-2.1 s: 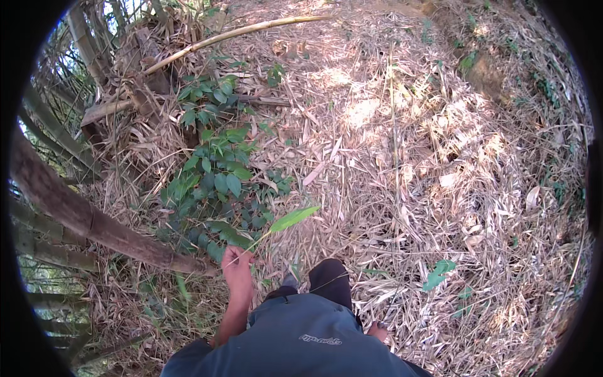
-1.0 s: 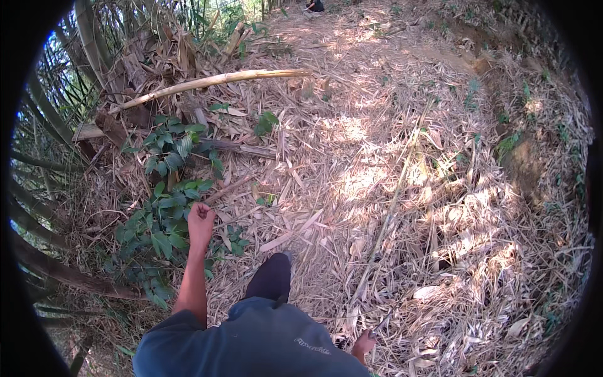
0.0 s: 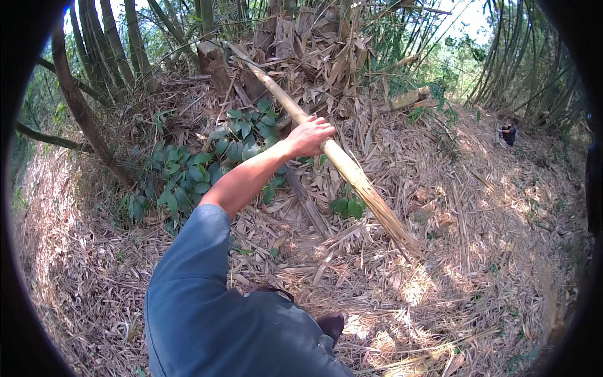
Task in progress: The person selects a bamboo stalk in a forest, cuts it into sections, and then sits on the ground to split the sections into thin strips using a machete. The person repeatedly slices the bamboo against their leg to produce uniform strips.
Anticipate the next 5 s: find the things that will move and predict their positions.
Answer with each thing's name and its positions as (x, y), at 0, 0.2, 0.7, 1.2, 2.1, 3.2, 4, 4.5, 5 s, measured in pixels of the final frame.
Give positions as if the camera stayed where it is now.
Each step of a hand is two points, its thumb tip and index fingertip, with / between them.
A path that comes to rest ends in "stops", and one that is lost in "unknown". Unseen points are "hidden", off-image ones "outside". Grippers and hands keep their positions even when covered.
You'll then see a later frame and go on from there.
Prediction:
long dry bamboo pole with splintered end: (318, 139) (384, 142) (375, 137) (216, 121) outside (485, 373) (510, 370) (514, 360) (517, 354)
machete with wooden handle: hidden hidden (424, 318) (434, 272) (412, 200) (441, 344) (445, 349) (433, 352) (505, 333)
left hand: (322, 148)/(328, 136) (394, 155)/(400, 143) (399, 147)/(404, 133) (235, 108)/(215, 130) unknown
right hand: (353, 342)/(354, 349) (372, 342)/(373, 348) (424, 327)/(423, 329) (424, 291)/(423, 296) (422, 222)/(424, 225) (453, 335)/(453, 332) (457, 329)/(454, 325) (444, 334)/(441, 329) (482, 353)/(477, 358)

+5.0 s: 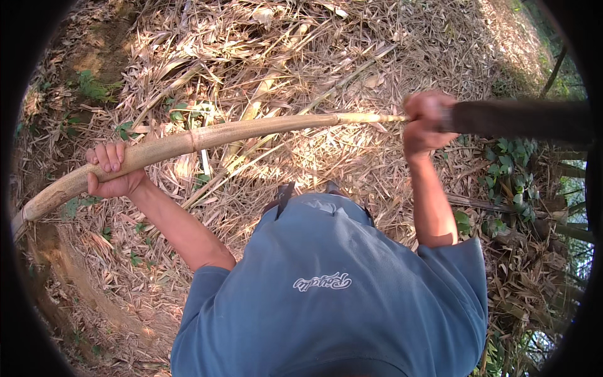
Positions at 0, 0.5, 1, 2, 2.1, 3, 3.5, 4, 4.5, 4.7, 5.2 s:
long dry bamboo pole with splintered end: (179, 144) (164, 160) (163, 159) (163, 180) (163, 185) (89, 204) (159, 142) (254, 82) (224, 220) (235, 266) (254, 306)
short tapered bamboo section: hidden hidden hidden hidden hidden (366, 154) (380, 146) (363, 141) (333, 136) (305, 134) (254, 127)
machete with wooden handle: (509, 119) (340, 137) (558, 105) (355, 160) (353, 161) (380, 159) (403, 146) (380, 134) (341, 125) (306, 126) (279, 142)
left hand: (90, 177)/(95, 163) (105, 179)/(114, 166) (106, 170)/(113, 167) (65, 193)/(79, 159) (57, 206)/(69, 171) (77, 274)/(79, 268) (184, 131)/(180, 131) (262, 122)/(252, 112) (256, 254)/(243, 255) (278, 283)/(270, 288) (284, 300)/(286, 305)
right hand: (416, 101)/(411, 96) (345, 165)/(349, 175) (497, 65)/(484, 74) (336, 158)/(333, 165) (334, 158)/(331, 166) (362, 151)/(358, 155) (391, 157)/(380, 158) (394, 159)/(377, 161) (367, 147)/(362, 153) (341, 148)/(342, 148) (256, 129)/(252, 146)

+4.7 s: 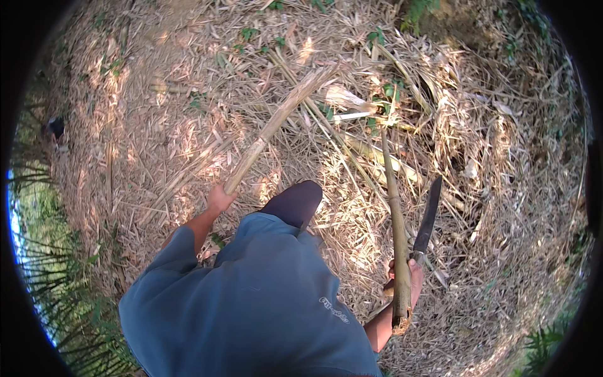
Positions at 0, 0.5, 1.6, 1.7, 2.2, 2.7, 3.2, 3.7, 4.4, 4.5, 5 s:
long dry bamboo pole with splintered end: (258, 146) (216, 162) (171, 212) (164, 209) (139, 211) (155, 220) (124, 234) (99, 245) (46, 216) (49, 211) (59, 221)
short tapered bamboo section: (397, 221) (409, 176) outside outside (135, 10) (84, 73) (67, 137) (63, 174) (86, 226) stops
machete with wooden handle: (426, 229) (407, 205) hidden hidden (140, 9) (90, 63) (62, 130) (50, 164) (63, 185) (66, 183) (66, 171)
left hand: (239, 193)/(230, 182) (214, 198)/(206, 198) (179, 216)/(183, 226) (171, 207)/(176, 216) (133, 185)/(139, 191) (151, 187)/(158, 194) (109, 200)/(115, 206) (76, 204)/(80, 208) (28, 190)/(30, 193) (30, 189)/(32, 192) (35, 194)/(37, 197)
right hand: (413, 259)/(405, 258) (419, 185)/(406, 182) outside outside (135, 12)/(139, 11) (95, 53)/(94, 61) (62, 120)/(64, 126) (52, 157)/(56, 159) (67, 176)/(70, 174) (70, 170)/(72, 169) (70, 158)/(71, 156)

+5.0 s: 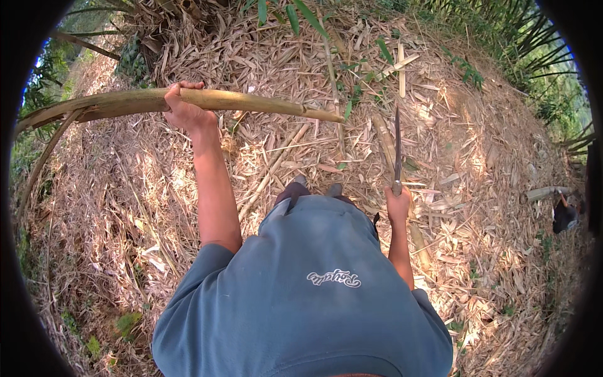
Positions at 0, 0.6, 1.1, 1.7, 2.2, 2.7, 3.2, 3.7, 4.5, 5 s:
long dry bamboo pole with splintered end: (170, 99) (166, 111) (186, 104) (190, 99) (181, 89) (197, 75) (250, 74) (256, 93) stops
machete with wooden handle: (398, 156) (383, 157) (362, 150) (374, 186) (374, 194) (375, 209) hidden hidden hidden (441, 166)
left hand: (175, 87)/(176, 86) (170, 101)/(171, 101) (181, 95)/(186, 97) (190, 88)/(189, 90) (188, 79)/(186, 79) (201, 63)/(199, 68) (254, 91)/(258, 95) (254, 180)/(253, 183) (301, 148)/(300, 151) (487, 170)/(491, 171)
right hand: (386, 185)/(391, 189) (378, 187)/(385, 193) (358, 174)/(368, 173) (366, 194)/(377, 196) (366, 197)/(377, 200) (367, 223)/(372, 231) (345, 264)/(344, 273) (334, 259)/(334, 267) (342, 249)/(340, 256) (433, 175)/(432, 176)

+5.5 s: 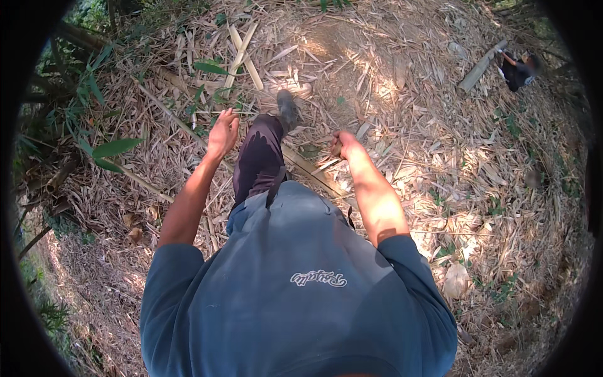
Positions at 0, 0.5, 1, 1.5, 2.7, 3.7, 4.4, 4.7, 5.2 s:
machete with wooden handle: (335, 146) (344, 29) (401, 66) outside outside (256, 1) (256, 15) (251, 28) (249, 34)
thin pale bamboo strip: hidden hidden hidden hidden (283, 24) outside (244, 2) (238, 18) (229, 30)
left hand: (238, 118)/(237, 113) (344, 51)/(346, 40) (218, 107)/(219, 115) (291, 28)/(291, 33) (284, 35)/(280, 38) outside (263, 14)/(261, 16) (255, 30)/(254, 31) (247, 41)/(247, 42)
right hand: (334, 130)/(335, 134) (346, 42)/(348, 45) (407, 78)/(412, 84) outside/(386, 4) outside outside (264, 9)/(264, 6) (260, 23)/(258, 20) (259, 28)/(256, 25)

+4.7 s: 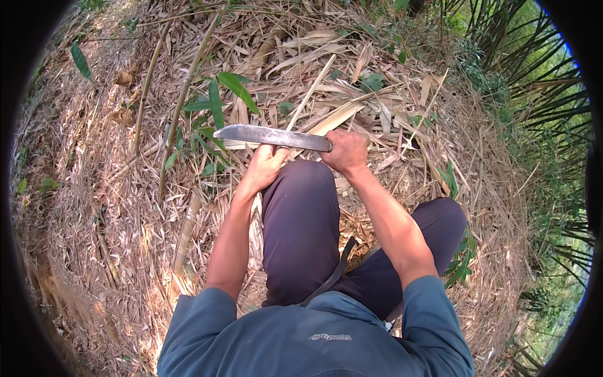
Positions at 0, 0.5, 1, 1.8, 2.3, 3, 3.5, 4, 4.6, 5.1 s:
machete with wooden handle: (280, 139) (262, 141) (280, 116) (332, 175) stops
thin pale bamboo strip: (307, 97) (275, 93) (263, 120) (198, 147) (186, 154) (249, 126) (254, 133) (276, 132) (278, 130) (286, 116)
left hand: (285, 147)/(287, 145) (259, 142)/(263, 142) (265, 162)/(268, 156) (196, 189)/(208, 197) (191, 220)/(202, 226) (235, 173)/(244, 183) (247, 177)/(248, 172) (255, 176)/(255, 176) (255, 176)/(257, 177) (278, 161)/(277, 164)
right hand: (323, 148)/(330, 141) (307, 150)/(311, 141) (308, 141)/(317, 143) (300, 177)/(310, 175) (243, 188)/(248, 201) (302, 113)/(300, 123) (271, 182)/(267, 180) (269, 178)/(266, 173) (263, 175)/(274, 181) (253, 162)/(256, 164)

